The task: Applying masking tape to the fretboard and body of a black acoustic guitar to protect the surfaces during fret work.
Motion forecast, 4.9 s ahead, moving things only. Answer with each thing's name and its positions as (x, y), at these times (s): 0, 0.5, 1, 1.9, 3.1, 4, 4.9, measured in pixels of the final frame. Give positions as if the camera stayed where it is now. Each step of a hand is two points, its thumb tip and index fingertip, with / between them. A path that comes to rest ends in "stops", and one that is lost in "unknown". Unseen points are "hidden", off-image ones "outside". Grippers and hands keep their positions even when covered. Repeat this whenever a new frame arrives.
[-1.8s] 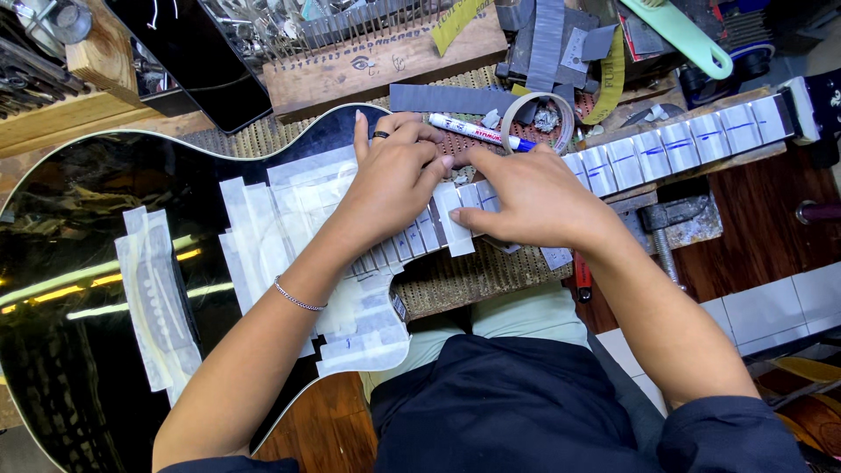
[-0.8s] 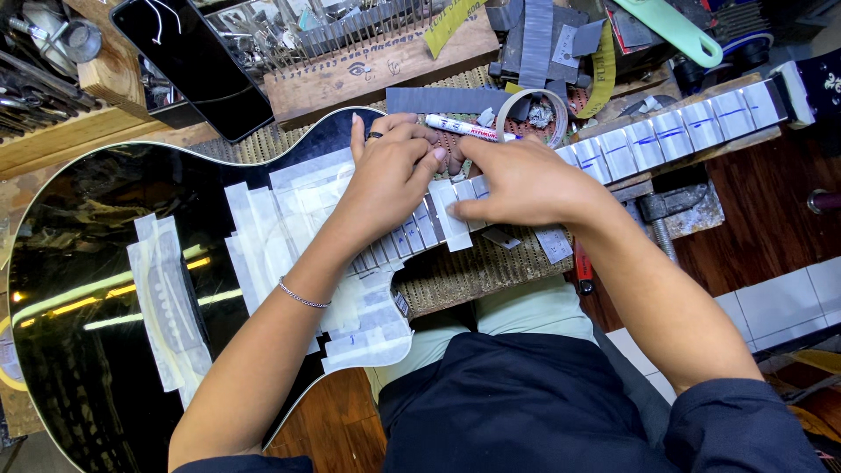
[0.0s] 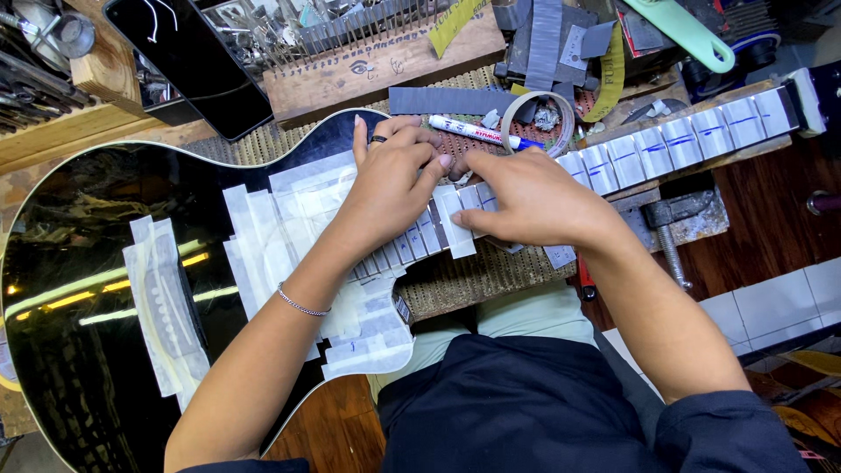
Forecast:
small folded gray sandpaper piece: (510, 246) (510, 246) (510, 246) (508, 244) (465, 195) stops
left hand: (446, 158)/(439, 176) (447, 162)/(440, 177) (450, 203)/(452, 170) (463, 237)/(452, 191) (440, 170)/(438, 183) stops
right hand: (464, 223)/(460, 178) (467, 220)/(460, 179) (540, 225)/(543, 194) (512, 255)/(529, 260) (468, 203)/(463, 187) (462, 207)/(455, 196) (464, 205)/(454, 190)

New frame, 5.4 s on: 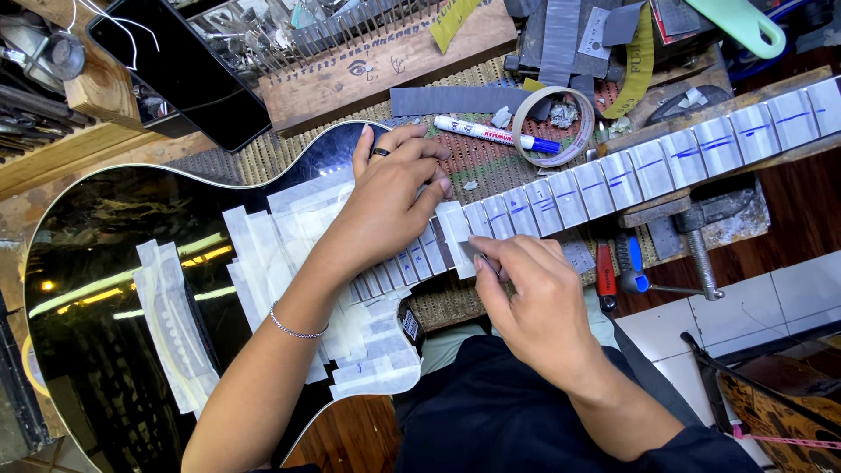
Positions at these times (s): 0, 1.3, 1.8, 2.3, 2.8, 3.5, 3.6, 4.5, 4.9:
small folded gray sandpaper piece: (476, 254) (468, 230) (484, 309) hidden hidden hidden hidden hidden hidden
narrow strip of white masking tape: (431, 251) (431, 251) (431, 251) (432, 250) (434, 248) (423, 178) (419, 174) (463, 179) (484, 180)
right hand: (483, 257)/(471, 247) (472, 231)/(459, 216) (490, 320)/(479, 306) (502, 258)/(512, 257) (500, 256)/(511, 257) (500, 256)/(508, 241) stops

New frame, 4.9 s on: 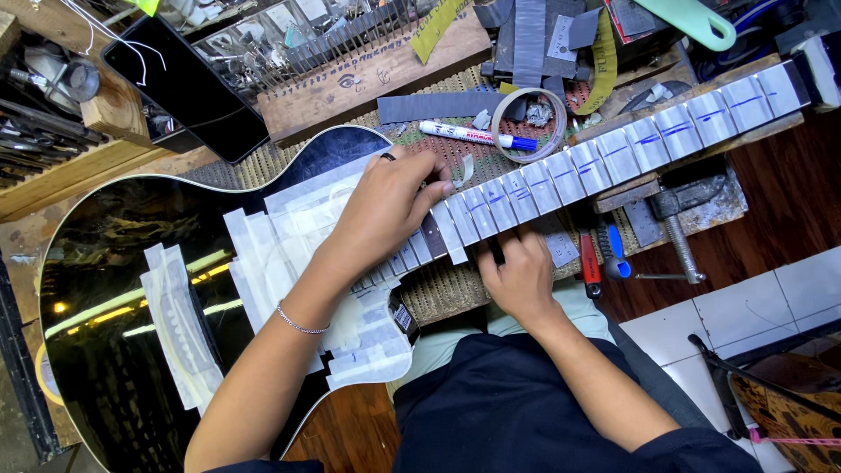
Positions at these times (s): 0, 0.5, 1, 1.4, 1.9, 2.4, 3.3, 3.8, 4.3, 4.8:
narrow strip of white masking tape: (465, 171) (462, 178) (459, 173) (457, 172) (456, 172) (457, 171) (458, 171) (435, 155) (433, 170) (428, 166)
left hand: (447, 188)/(444, 185) (449, 192)/(444, 185) (453, 193)/(444, 186) (453, 192)/(444, 185) (449, 192)/(442, 186) (449, 192)/(442, 185) (448, 191)/(440, 187) (434, 177)/(429, 174) (428, 187)/(425, 186) (424, 183)/(431, 183)
right hand: (490, 250)/(498, 236) (491, 251)/(497, 236) (491, 252)/(497, 237) (490, 251)/(496, 235) (490, 250)/(496, 235) (492, 252)/(498, 238) (493, 251)/(497, 238) (493, 251)/(499, 241) (483, 254)/(490, 256) (465, 244)/(499, 260)

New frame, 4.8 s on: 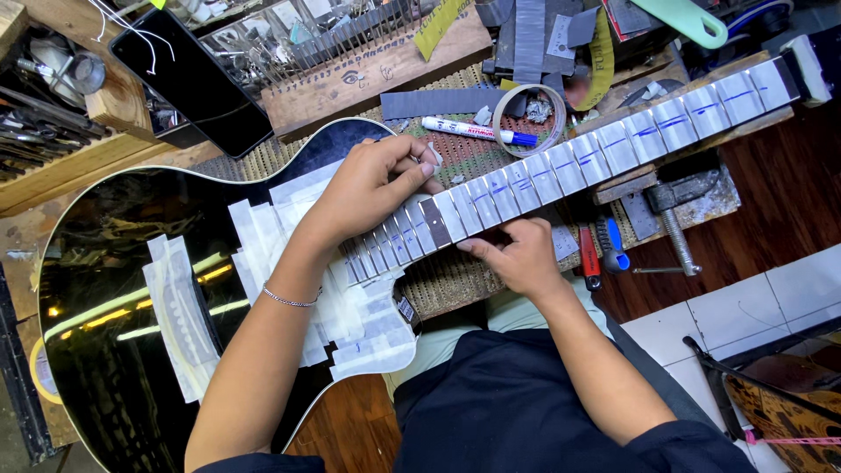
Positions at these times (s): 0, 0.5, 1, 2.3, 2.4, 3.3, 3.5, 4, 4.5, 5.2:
narrow strip of white masking tape: (434, 156) (444, 163) (441, 146) (377, 173) (377, 172) (368, 180) (366, 181) (367, 184) (368, 179) (384, 167)
left hand: (430, 172)/(437, 172) (429, 173)/(444, 173) (413, 160)/(431, 162) (351, 187)/(359, 182) (350, 188)/(359, 184) (347, 185)/(350, 189) (344, 183)/(350, 190) (333, 203)/(346, 195) (353, 210)/(365, 190) (393, 192)/(406, 170)
right hand: (468, 236)/(501, 252) (472, 235)/(505, 251) (488, 240)/(498, 245) stops

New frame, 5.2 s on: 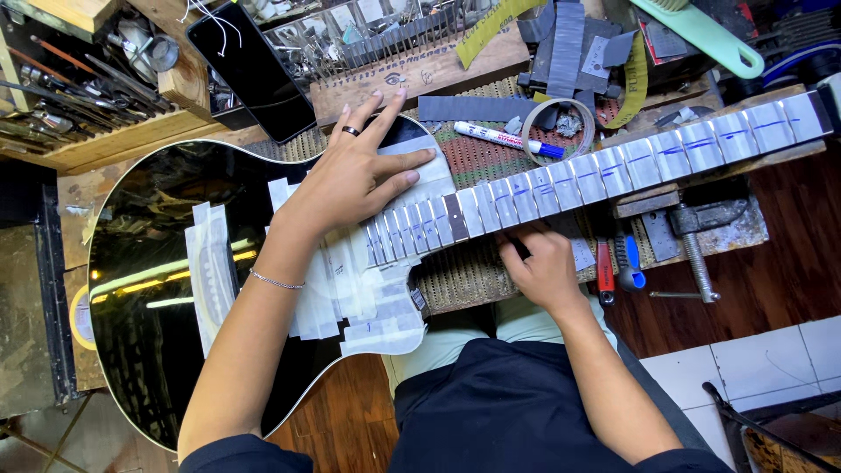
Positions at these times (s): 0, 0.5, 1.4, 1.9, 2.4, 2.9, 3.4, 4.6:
narrow strip of white masking tape: (410, 160) (386, 175) stops
left hand: (415, 179)/(430, 161) (354, 196)/(366, 183) (384, 186)/(399, 179) (402, 259)/(416, 186) (382, 257)/(388, 200) (368, 261)/(357, 186) (373, 247)/(359, 181) (11, 239)/(14, 222)
right hand: (500, 237)/(506, 242) (503, 237)/(506, 242) (509, 238)/(514, 250) (511, 234)/(525, 260) stops

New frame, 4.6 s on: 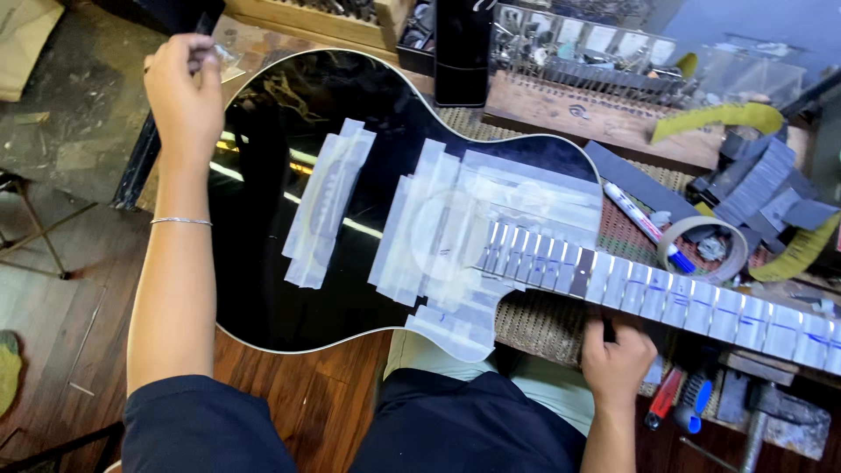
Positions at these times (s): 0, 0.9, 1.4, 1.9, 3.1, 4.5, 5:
yellow masking tape roll: hidden (204, 159) (592, 376) (646, 410) (655, 424) (673, 418) (676, 422)
left hand: (205, 60)/(215, 46) (158, 237)/(173, 211) (547, 368)/(569, 365) (592, 417)/(604, 394) outside/(611, 469) (615, 452)/(601, 448) (630, 447)/(629, 446)
right hand: (599, 319)/(600, 339) (607, 315)/(607, 320) outside/(610, 399) outside/(662, 428) outside/(628, 444) (629, 456)/(641, 470) (627, 457)/(643, 465)

